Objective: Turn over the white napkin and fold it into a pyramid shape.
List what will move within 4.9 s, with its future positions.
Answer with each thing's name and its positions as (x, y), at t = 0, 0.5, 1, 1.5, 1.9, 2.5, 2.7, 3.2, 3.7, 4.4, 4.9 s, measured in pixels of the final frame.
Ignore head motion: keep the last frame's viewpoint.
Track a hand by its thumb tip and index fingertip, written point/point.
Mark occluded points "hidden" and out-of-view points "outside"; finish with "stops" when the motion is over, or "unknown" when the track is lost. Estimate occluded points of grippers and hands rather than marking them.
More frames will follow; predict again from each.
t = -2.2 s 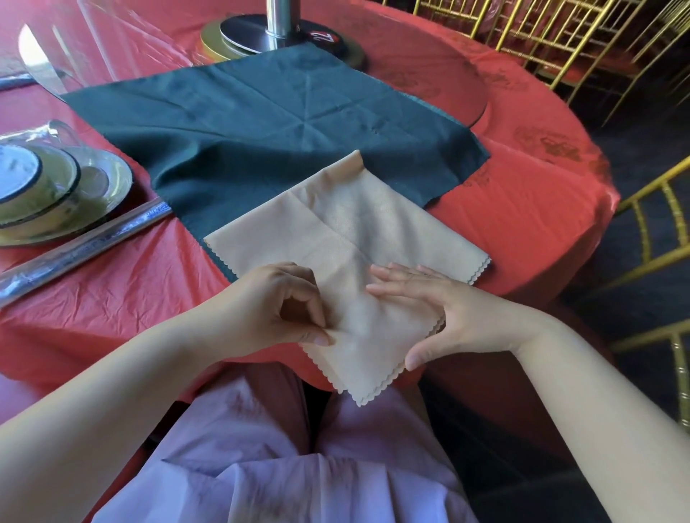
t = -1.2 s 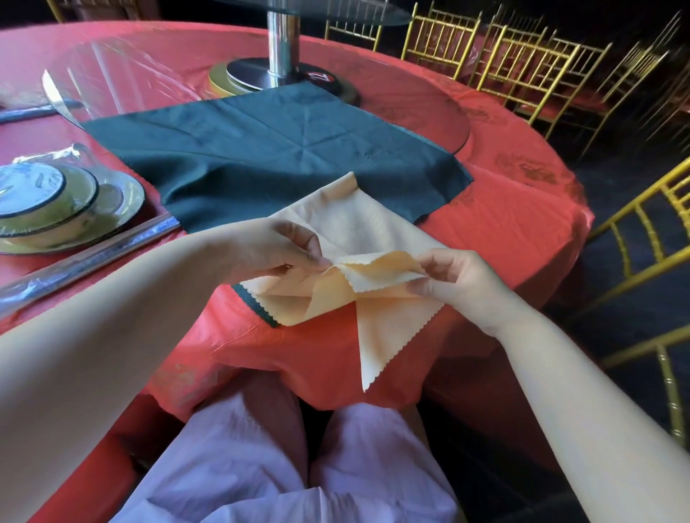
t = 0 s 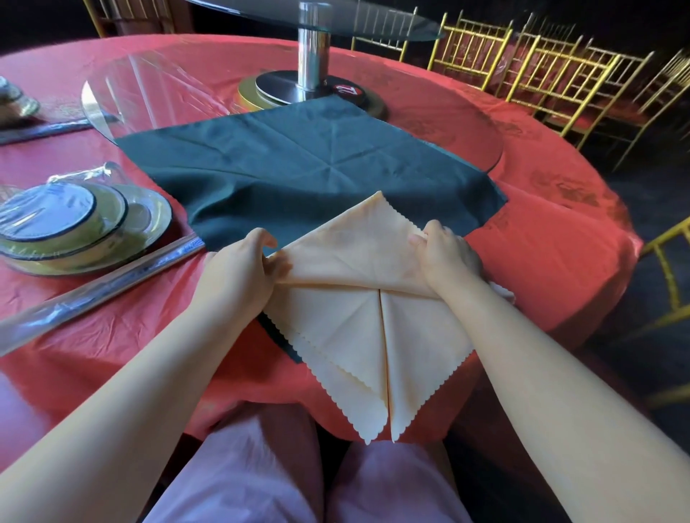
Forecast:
cream-white cloth napkin: (377, 293) (380, 293) (380, 295) (376, 304) (377, 294) (373, 297) (373, 302) (370, 298) (372, 285) (358, 268) (361, 272)
left hand: (284, 251)/(273, 240) (364, 264)/(355, 231) (360, 266)/(348, 233) (361, 270)/(348, 234) (334, 268)/(325, 232) (328, 376)/(347, 331) (325, 393)/(347, 346) (333, 354)/(340, 345) (327, 236)/(317, 243) (269, 261)/(257, 245) (316, 270)/(327, 235)
right hand: (415, 231)/(428, 236) (416, 229)/(432, 237) (480, 266)/(486, 271) (361, 264)/(351, 232) (420, 284)/(418, 247) (377, 345)/(364, 308) (375, 408)/(353, 323) (364, 378)/(366, 357) (361, 260)/(369, 262) (362, 241)/(378, 261) (371, 242)/(382, 250)

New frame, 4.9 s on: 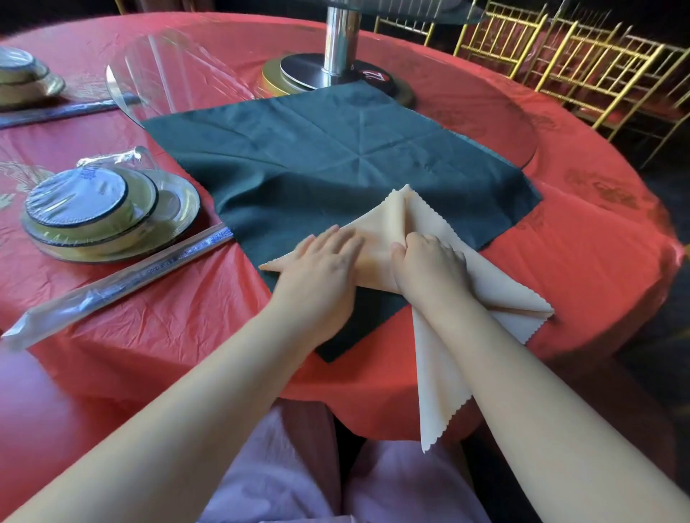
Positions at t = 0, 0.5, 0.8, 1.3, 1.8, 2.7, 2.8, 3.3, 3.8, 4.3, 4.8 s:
cream-white cloth napkin: (390, 270) (402, 276) (402, 277) (422, 280) (417, 270) (411, 254) (410, 252) (414, 270) (409, 278) (413, 278) (406, 276)
left hand: (346, 266)/(358, 230) (378, 276)/(362, 235) (383, 278)/(361, 235) (415, 392)/(447, 344) (442, 349)/(441, 342) (355, 270)/(325, 222) (327, 270)/(310, 227) (322, 258)/(279, 267) (351, 274)/(329, 252) (341, 263)/(322, 243) (288, 256)/(299, 245)
right hand: (402, 239)/(411, 247) (379, 262)/(382, 226) (400, 248)/(405, 211) (474, 287)/(450, 272) (489, 297)/(472, 270) (492, 276)/(501, 285) (492, 272)/(502, 283) (505, 282)/(525, 299) (493, 289)/(510, 301) (475, 287)/(481, 274) (400, 294)/(386, 257)

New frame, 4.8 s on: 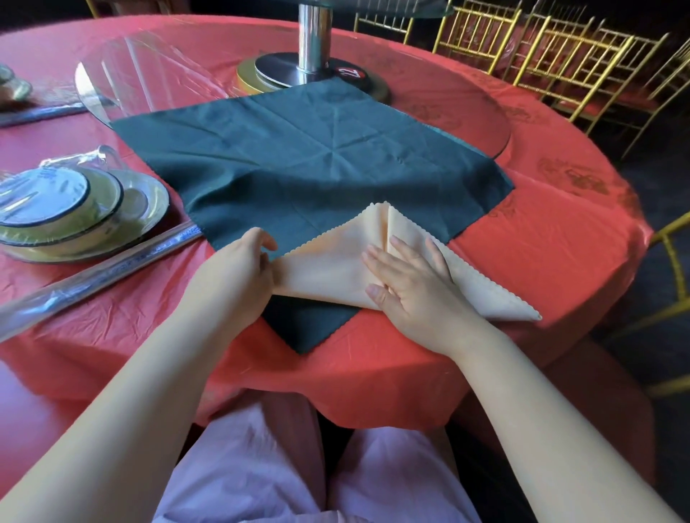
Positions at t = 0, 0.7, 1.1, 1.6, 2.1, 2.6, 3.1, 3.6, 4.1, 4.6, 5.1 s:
cream-white cloth napkin: (377, 264) (378, 268) (387, 266) (391, 265) (392, 266) (389, 267) (386, 266) (393, 266) (381, 262) (373, 264) (374, 265)
left hand: (259, 249)/(271, 239) (265, 269)/(249, 250) (371, 271)/(371, 237) (414, 254)/(387, 219) (409, 262)/(398, 222) (407, 260)/(392, 221) (402, 258)/(398, 223) (402, 258)/(394, 222) (366, 251)/(364, 215) (352, 291)/(330, 232) (329, 274)/(331, 234)
right hand: (370, 282)/(358, 247) (372, 280)/(366, 244) (415, 279)/(414, 232) (420, 277)/(436, 226) (462, 274)/(472, 269) (495, 278)/(544, 315) (402, 284)/(399, 240) (474, 301)/(465, 262) (364, 279)/(349, 242) (366, 282)/(361, 243) (369, 281)/(365, 242)

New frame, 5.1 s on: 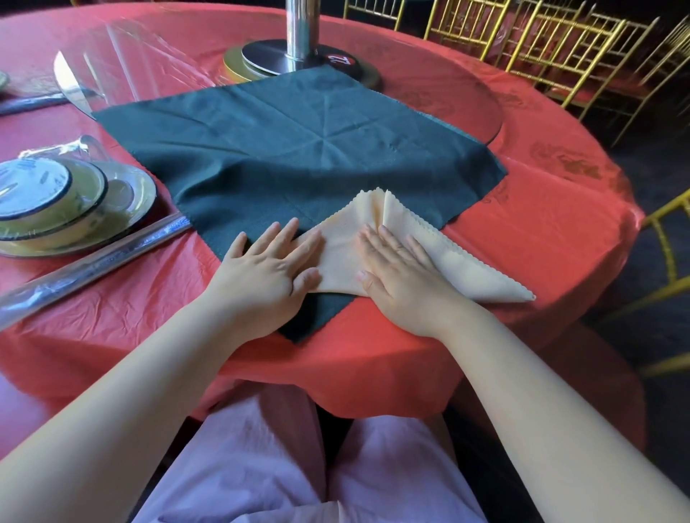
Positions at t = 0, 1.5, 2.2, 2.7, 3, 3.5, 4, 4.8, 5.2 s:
cream-white cloth napkin: (367, 253) (390, 249) (337, 255) (328, 243) (310, 244) (313, 237) (323, 236) (325, 236) (329, 257)
left hand: (321, 262)/(322, 223) (387, 271)/(391, 247) (310, 182)/(356, 207) (263, 194)/(287, 208) (253, 310)/(269, 235) (266, 268)/(251, 245) (240, 276)/(225, 248) (265, 279)/(243, 240) (273, 273)/(267, 263)
right hand: (362, 269)/(358, 231) (490, 256)/(480, 229) (332, 194)/(334, 139) (222, 281)/(249, 226) (276, 279)/(287, 233) (315, 248)/(301, 233) (295, 277)/(282, 258) (292, 282)/(279, 267) (338, 193)/(321, 181)

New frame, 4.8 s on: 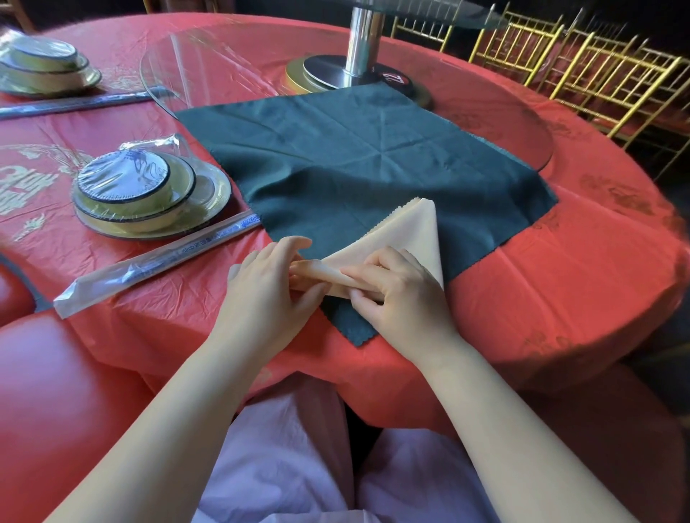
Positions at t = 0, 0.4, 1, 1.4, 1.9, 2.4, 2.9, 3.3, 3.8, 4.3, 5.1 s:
cream-white cloth napkin: (390, 246) (389, 266) (388, 267) (390, 266) (388, 268) (395, 266) (389, 259) (387, 269) (388, 270) (389, 259) (387, 260)
left hand: (331, 281)/(312, 242) (340, 276)/(333, 266) (317, 257)/(304, 266) (310, 264)/(299, 274) (307, 271)/(299, 274) (411, 276)/(381, 236) (408, 282)/(385, 231) (410, 287)/(370, 235) (392, 308)/(351, 244) (395, 302)/(341, 242) (412, 280)/(379, 232)
right hand: (354, 287)/(342, 271) (400, 206)/(383, 193) (393, 216)/(394, 219) (395, 216)/(396, 220) (395, 218)/(402, 226) (392, 210)/(403, 226) (364, 245)/(345, 229) (386, 251)/(371, 225) (403, 237)/(396, 210) (371, 286)/(361, 243) (380, 290)/(381, 233)

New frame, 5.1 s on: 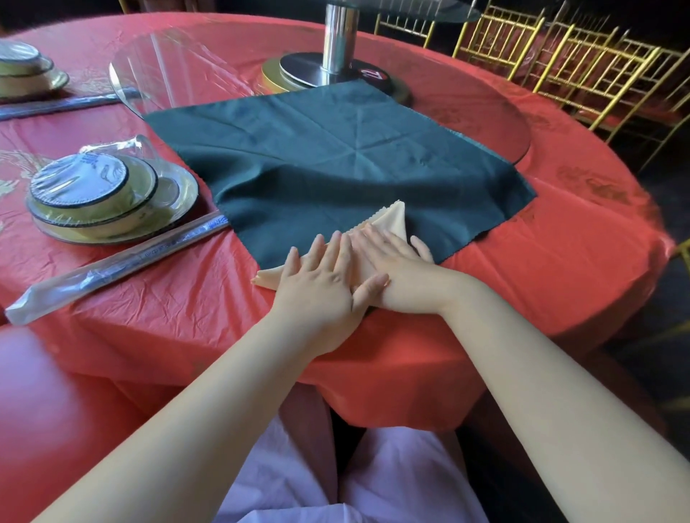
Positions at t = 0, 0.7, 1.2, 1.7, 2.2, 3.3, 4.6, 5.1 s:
cream-white cloth napkin: (358, 257) (368, 257) (365, 247) (358, 220) (353, 275) (296, 200) (26, 137) (17, 136)
left hand: (380, 276)/(349, 229) (373, 293)/(364, 242) (342, 278)/(343, 253) (320, 141)/(329, 137) (344, 195)/(357, 186) unknown
right hand: (351, 288)/(353, 229) (380, 249)/(377, 211) (393, 274)/(380, 264) (395, 147)/(388, 133) (375, 189)/(355, 198) (329, 127)/(326, 131) (79, 120)/(74, 115) (73, 119)/(68, 113)

